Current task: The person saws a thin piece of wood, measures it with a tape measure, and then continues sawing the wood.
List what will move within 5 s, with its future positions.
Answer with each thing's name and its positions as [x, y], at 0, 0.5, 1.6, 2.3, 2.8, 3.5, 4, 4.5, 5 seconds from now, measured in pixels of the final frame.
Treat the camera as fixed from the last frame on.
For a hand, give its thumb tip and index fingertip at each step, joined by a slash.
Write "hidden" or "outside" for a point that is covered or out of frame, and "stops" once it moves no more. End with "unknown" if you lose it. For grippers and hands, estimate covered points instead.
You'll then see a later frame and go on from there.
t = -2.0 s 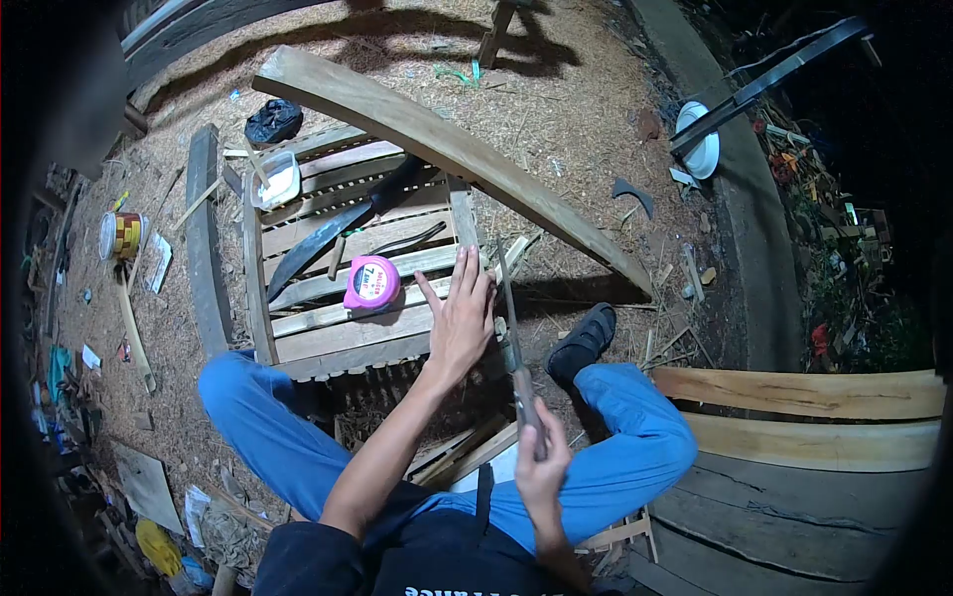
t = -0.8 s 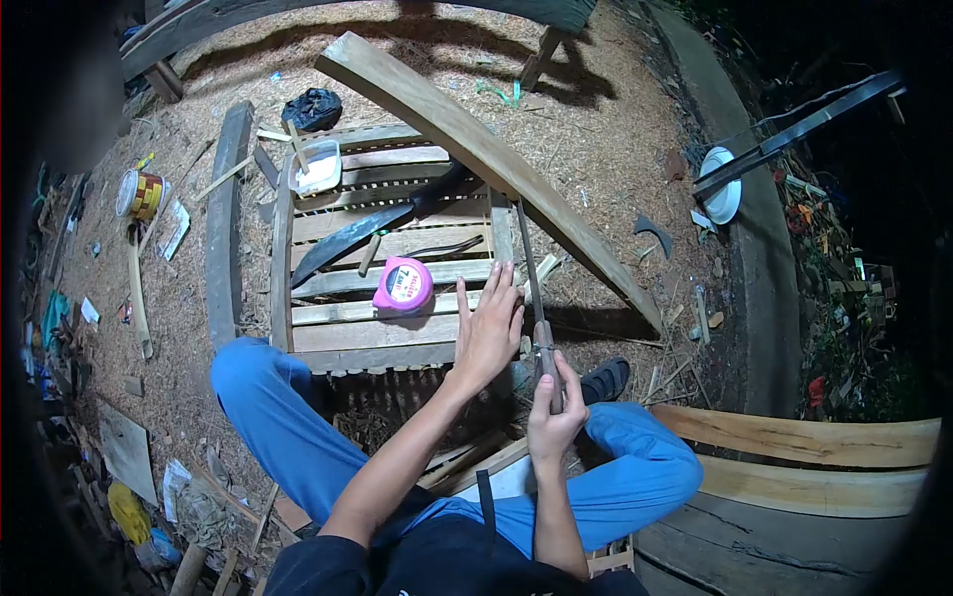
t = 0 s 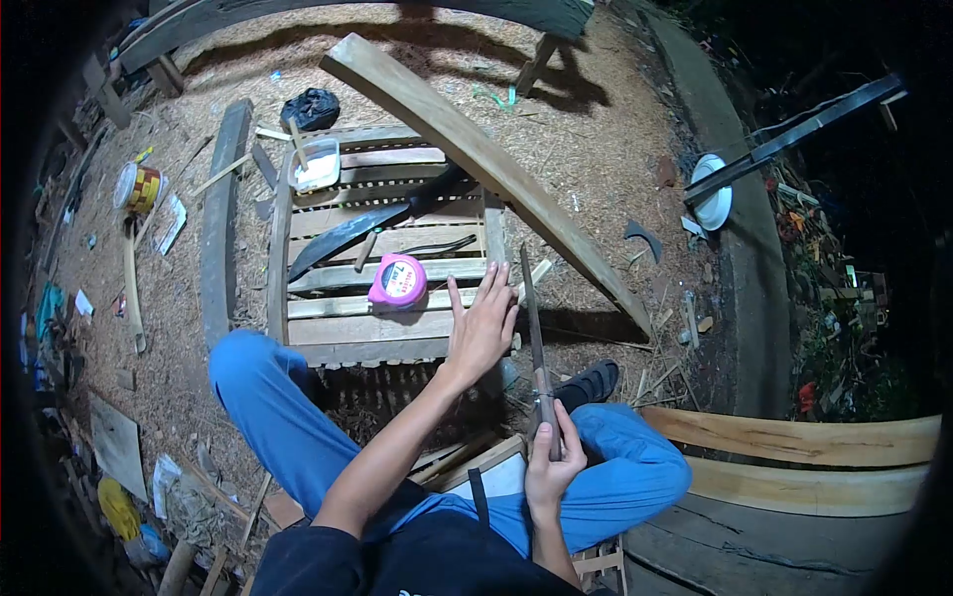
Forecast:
hand saw with brown handle: [538, 355] [548, 315] [544, 336] [542, 341] [539, 341] [538, 345] [533, 335] [537, 344] [538, 349]
thin wooden strip: [514, 298] [517, 296] [435, 355] [470, 240] [462, 255] stops
left hand: [512, 306]/[510, 292] [512, 308]/[516, 284] [499, 322]/[499, 303] [512, 309]/[520, 292] [521, 306]/[515, 293] [518, 313]/[512, 256] [524, 309]/[521, 265] stops
right hand: [542, 422]/[554, 400] [553, 387]/[561, 368] [552, 402]/[560, 381] [548, 409]/[558, 390] [543, 410]/[546, 391] [542, 412]/[546, 394] [527, 406]/[533, 388] [543, 407]/[551, 388] [544, 409]/[553, 389]

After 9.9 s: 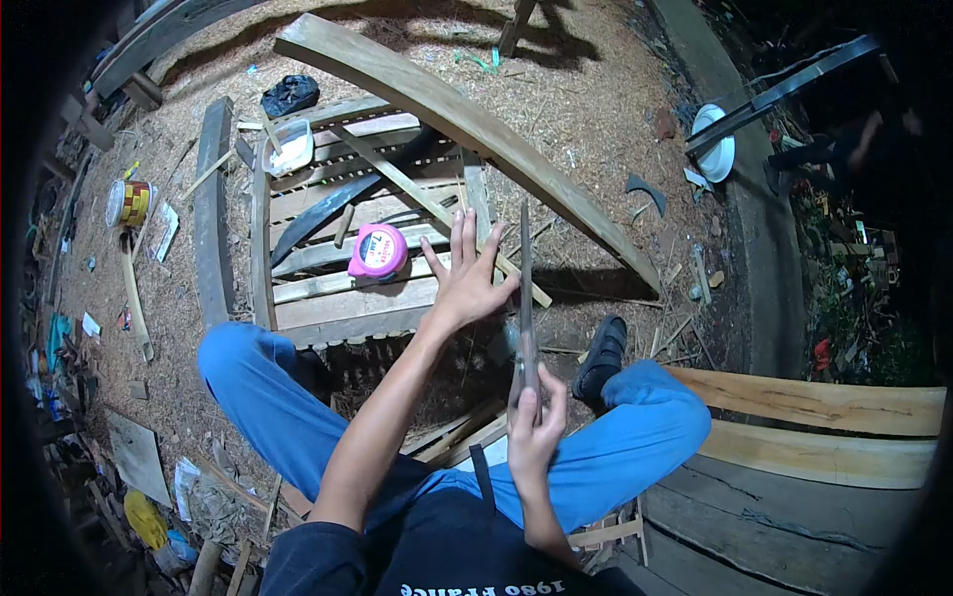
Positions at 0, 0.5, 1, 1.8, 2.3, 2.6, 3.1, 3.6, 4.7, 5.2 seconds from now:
hand saw with brown handle: [526, 316] [527, 299] [527, 302] [529, 305] [530, 287] [527, 286] [529, 303] [528, 303] [530, 314] [531, 311]
right hand: [528, 386]/[539, 365] [530, 368]/[538, 348] [529, 372]/[536, 353] [535, 374]/[544, 352] [539, 355]/[548, 335] [537, 357]/[544, 338] [534, 372]/[546, 352] [535, 367]/[546, 345] [538, 381]/[543, 364] [539, 378]/[549, 359]

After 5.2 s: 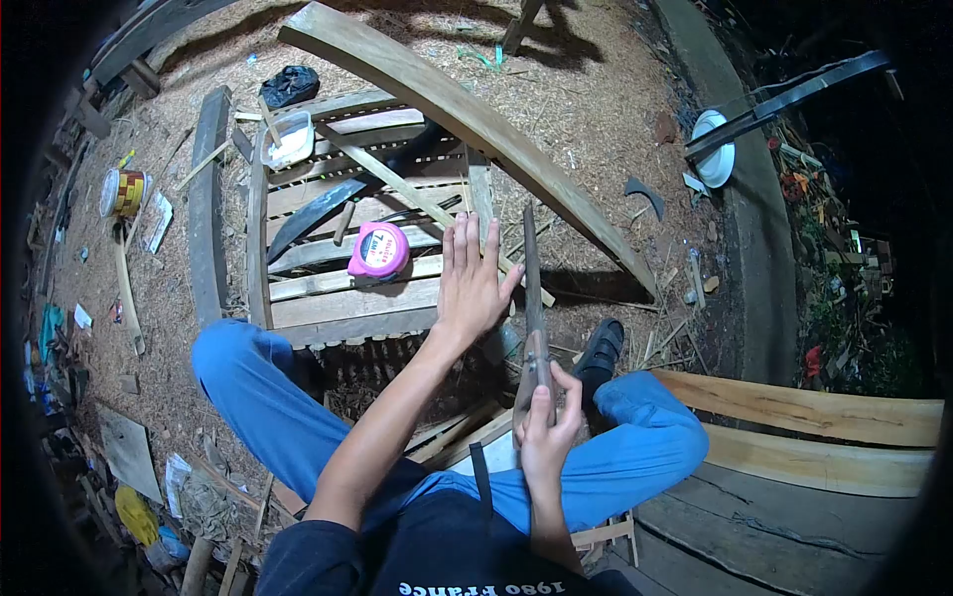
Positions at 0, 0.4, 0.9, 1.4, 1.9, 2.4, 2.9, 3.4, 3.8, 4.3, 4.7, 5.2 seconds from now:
hand saw with brown handle: [535, 316] [532, 308] [531, 303] [528, 293] [531, 304] [531, 295] [530, 295] [530, 305] [531, 291] [530, 304] [529, 295] [528, 309]
left hand: [520, 263]/[490, 214] [518, 261]/[489, 213] [517, 261]/[490, 213] [517, 264]/[491, 216] [520, 262]/[489, 211] [519, 281]/[494, 211] stops
right hand: [541, 383]/[551, 365] [536, 382]/[549, 360] [531, 377]/[542, 357] [529, 372]/[538, 353] [527, 378]/[539, 357] [529, 369]/[541, 350] [529, 373]/[540, 351] [527, 377]/[539, 355] [527, 366]/[535, 347] [527, 381]/[536, 362] [524, 373]/[537, 353] [523, 385]/[534, 365]

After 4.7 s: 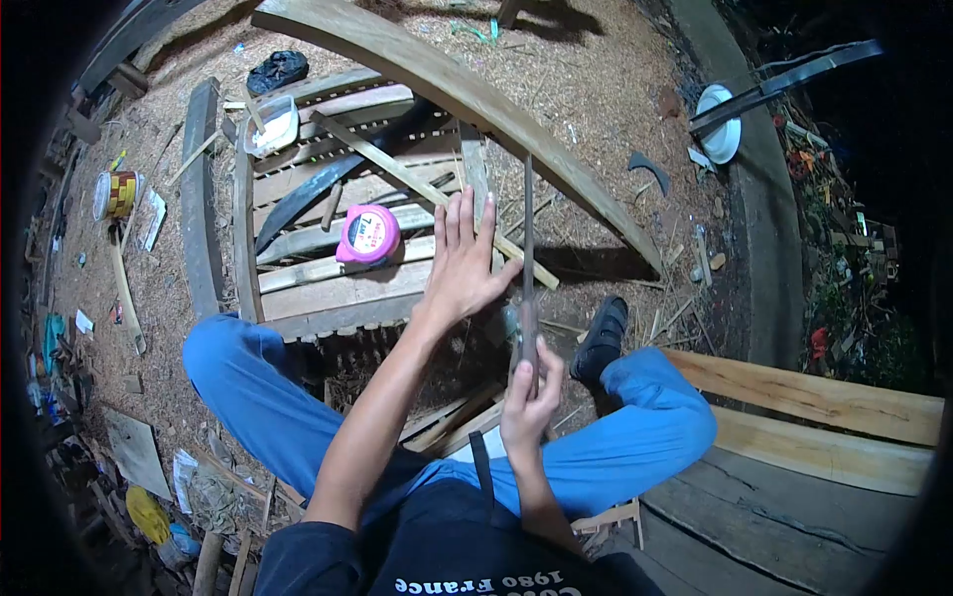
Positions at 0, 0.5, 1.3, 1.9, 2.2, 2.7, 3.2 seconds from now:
right hand: [524, 360]/[538, 338] [523, 374]/[535, 351] [527, 358]/[540, 335] [530, 359]/[544, 336] [535, 365]/[546, 343] [535, 363]/[548, 338] [549, 364]/[554, 345]

